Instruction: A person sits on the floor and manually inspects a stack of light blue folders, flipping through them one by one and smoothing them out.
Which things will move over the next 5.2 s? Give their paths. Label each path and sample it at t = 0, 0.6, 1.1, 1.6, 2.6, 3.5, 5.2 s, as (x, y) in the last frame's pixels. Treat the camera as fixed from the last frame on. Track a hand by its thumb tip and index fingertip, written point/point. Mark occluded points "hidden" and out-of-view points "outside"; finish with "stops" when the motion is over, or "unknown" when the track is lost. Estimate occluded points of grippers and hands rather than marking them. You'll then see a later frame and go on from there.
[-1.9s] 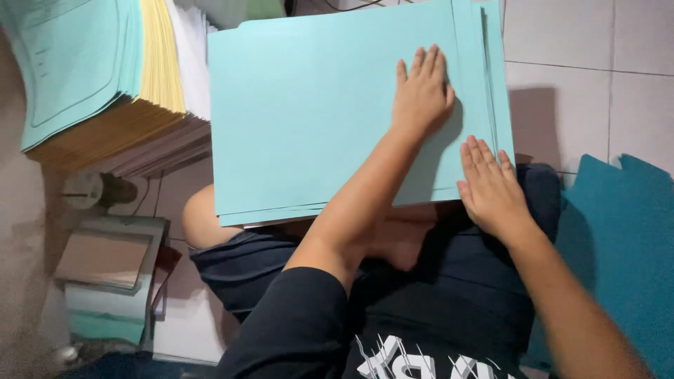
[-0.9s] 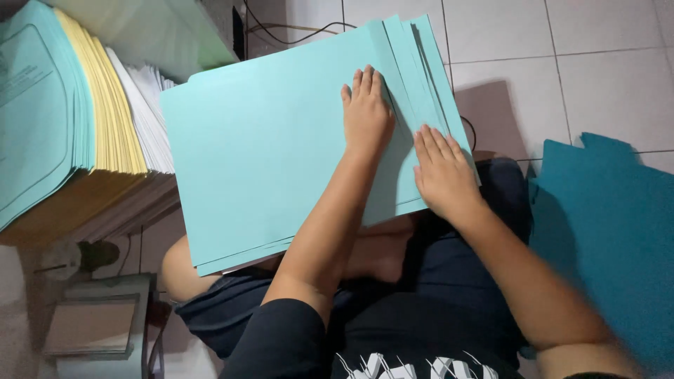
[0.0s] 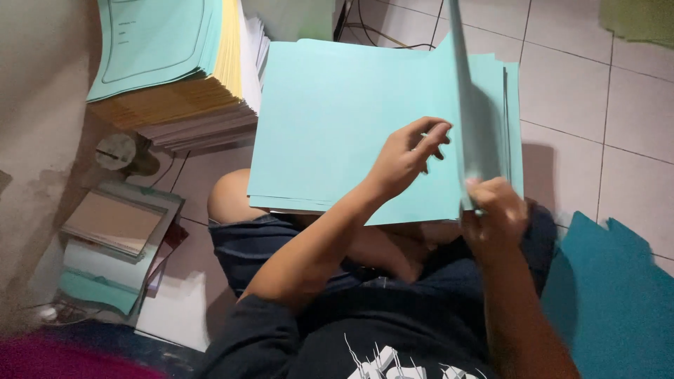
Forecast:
light blue paper folder: (405, 126) (374, 136) (381, 137) (381, 133) (378, 136) (379, 139) (144, 60)
left hand: (444, 127)/(452, 129) (343, 167)/(328, 126) (391, 117)/(377, 84) (381, 112)/(378, 84) (351, 83)/(322, 63) (373, 235)/(387, 175) (82, 75)/(72, 69)
right hand: (460, 192)/(465, 191) (419, 194)/(428, 165) (416, 161)/(425, 128) (403, 102)/(414, 78) (418, 147)/(428, 118) (419, 164)/(433, 137) (201, 24)/(210, 25)

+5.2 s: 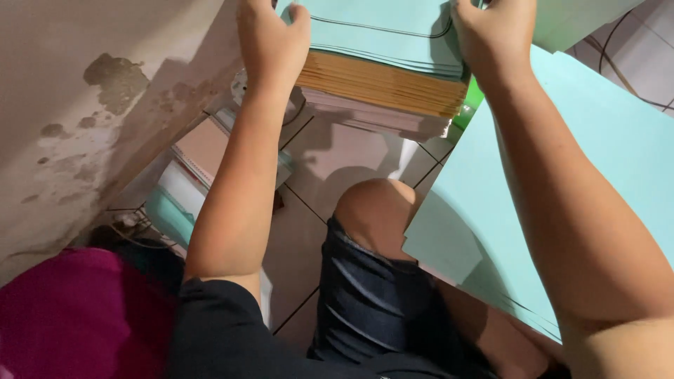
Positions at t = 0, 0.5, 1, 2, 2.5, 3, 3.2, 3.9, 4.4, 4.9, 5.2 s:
light blue paper folder: (377, 21) (375, 21) outside stops
light blue paper folder: (590, 179) (590, 179) (590, 179) (556, 199) (509, 169) (497, 167) (505, 172) (499, 170) (508, 169) (583, 208) (653, 230)
left hand: (289, 8)/outside (296, 22)/outside (540, 275)/(564, 275) (444, 205)/(435, 184) outside outside outside outside outside outside outside
right hand: outside/(481, 3) (435, 20)/outside outside outside (643, 368)/(661, 333) outside (670, 327)/outside outside (663, 352)/outside outside outside

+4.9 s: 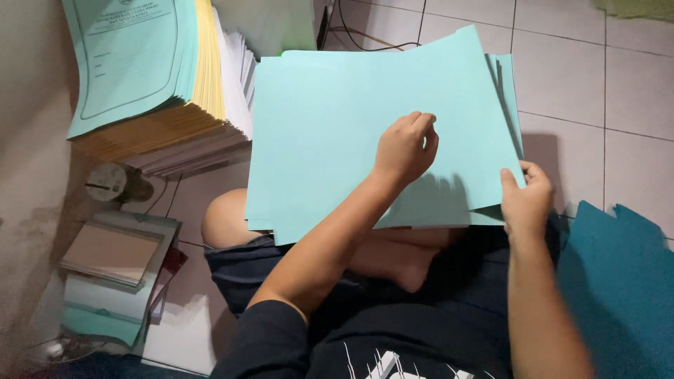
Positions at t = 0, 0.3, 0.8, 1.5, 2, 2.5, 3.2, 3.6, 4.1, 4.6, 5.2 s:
light blue paper folder: (390, 137) (402, 126) (371, 138) (370, 142) (370, 137) (369, 139) (370, 139) (381, 138) (384, 140) (373, 139) (370, 150)
left hand: (428, 134)/(431, 124) (427, 113)/(434, 130) (326, 159)/(314, 150) (372, 134)/(353, 105) (351, 111)/(329, 83) (345, 112)/(327, 85) (337, 106)/(307, 87) (340, 69)/(311, 51) (340, 68)/(311, 52) (422, 215)/(446, 195) (407, 234)/(431, 210)
right hand: (504, 172)/(509, 167) (512, 164)/(507, 147) (424, 196)/(433, 160) (409, 209)/(421, 173) (396, 90)/(403, 63) (414, 175)/(420, 143) (418, 178)/(426, 145) (407, 116)/(413, 89) (412, 118)/(420, 89) (473, 173)/(464, 148) (476, 174)/(464, 149)

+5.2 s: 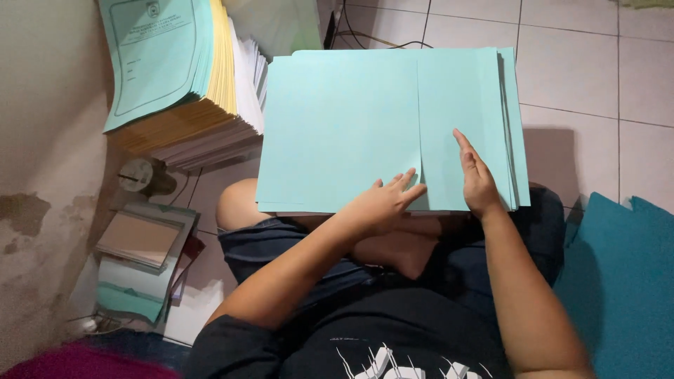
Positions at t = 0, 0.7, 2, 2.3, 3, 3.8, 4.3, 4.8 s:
light blue paper folder: (366, 135) (341, 156) (105, 89) (169, 38) stops
light blue paper folder: hidden hidden (384, 116) (384, 116) (384, 116) (392, 122) (346, 120) (334, 127)
left hand: (403, 213)/(426, 190) (294, 193)/(230, 166) (97, 116)/(99, 103) (93, 123)/(79, 107) (352, 161)/(354, 149) (279, 158)/(266, 150) (228, 167)/(221, 166) (313, 172)/(301, 150)
right hand: (466, 152)/(456, 130) (365, 186)/(369, 172) unknown

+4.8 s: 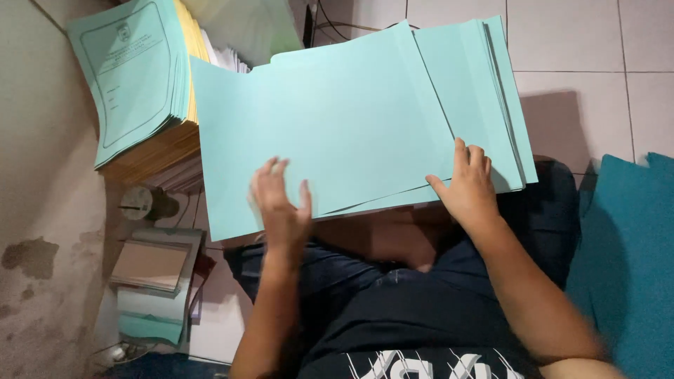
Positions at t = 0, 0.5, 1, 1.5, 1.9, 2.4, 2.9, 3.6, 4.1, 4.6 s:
light blue paper folder: (321, 132) (314, 134) (311, 137) (313, 141) (313, 141) (316, 143) (313, 141) (313, 144) (395, 113) (400, 109)
left hand: (303, 187)/(286, 167) (425, 124)/(424, 91) (415, 132)/(414, 102) (404, 111)/(401, 85) (407, 107)/(399, 78) (403, 110)/(396, 78) (403, 107)/(398, 79) (409, 100)/(398, 80) (368, 142)/(380, 132) (353, 129)/(354, 129)
right hand: (431, 177)/(462, 142) (426, 197)/(438, 170) (422, 200)/(428, 164) (414, 134)/(412, 103) (427, 166)/(420, 132) (396, 68)/(391, 43) (425, 197)/(427, 160) (432, 164)/(439, 138) (509, 126)/(504, 116) (375, 178)/(381, 151)

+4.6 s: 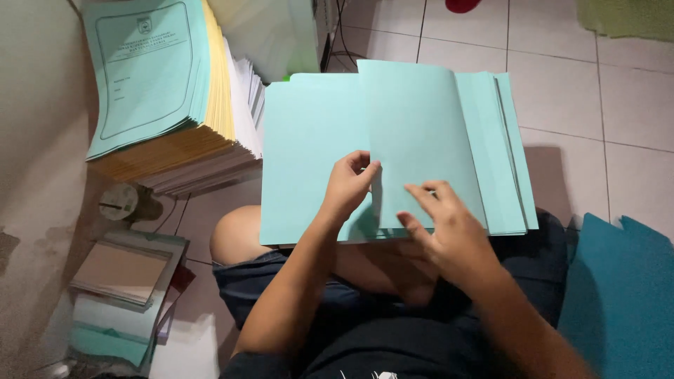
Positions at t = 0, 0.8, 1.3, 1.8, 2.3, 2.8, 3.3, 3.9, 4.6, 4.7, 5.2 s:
light blue paper folder: (421, 147) (388, 152) (392, 155) (389, 153) (393, 153) (395, 151) (394, 156) (395, 159) (399, 159) (407, 167) (370, 177)
left hand: (378, 162)/(378, 161) (428, 164)/(417, 136) (416, 153)/(403, 121) (396, 152)/(378, 129) (373, 151)/(350, 128) (370, 110)/(348, 85) (403, 237)/(382, 193) (371, 229)/(372, 214) (361, 229)/(372, 222) (344, 220)/(360, 207) (331, 226)/(329, 230)
right hand: (405, 215)/(409, 188) (437, 208)/(446, 179) (418, 100)/(421, 76) (429, 174)/(442, 149) (429, 174)/(441, 148) (432, 172)/(444, 142) (440, 187)/(461, 165) (478, 183)/(468, 184) (529, 191)/(515, 187) (522, 190)/(511, 184) (396, 225)/(410, 198)

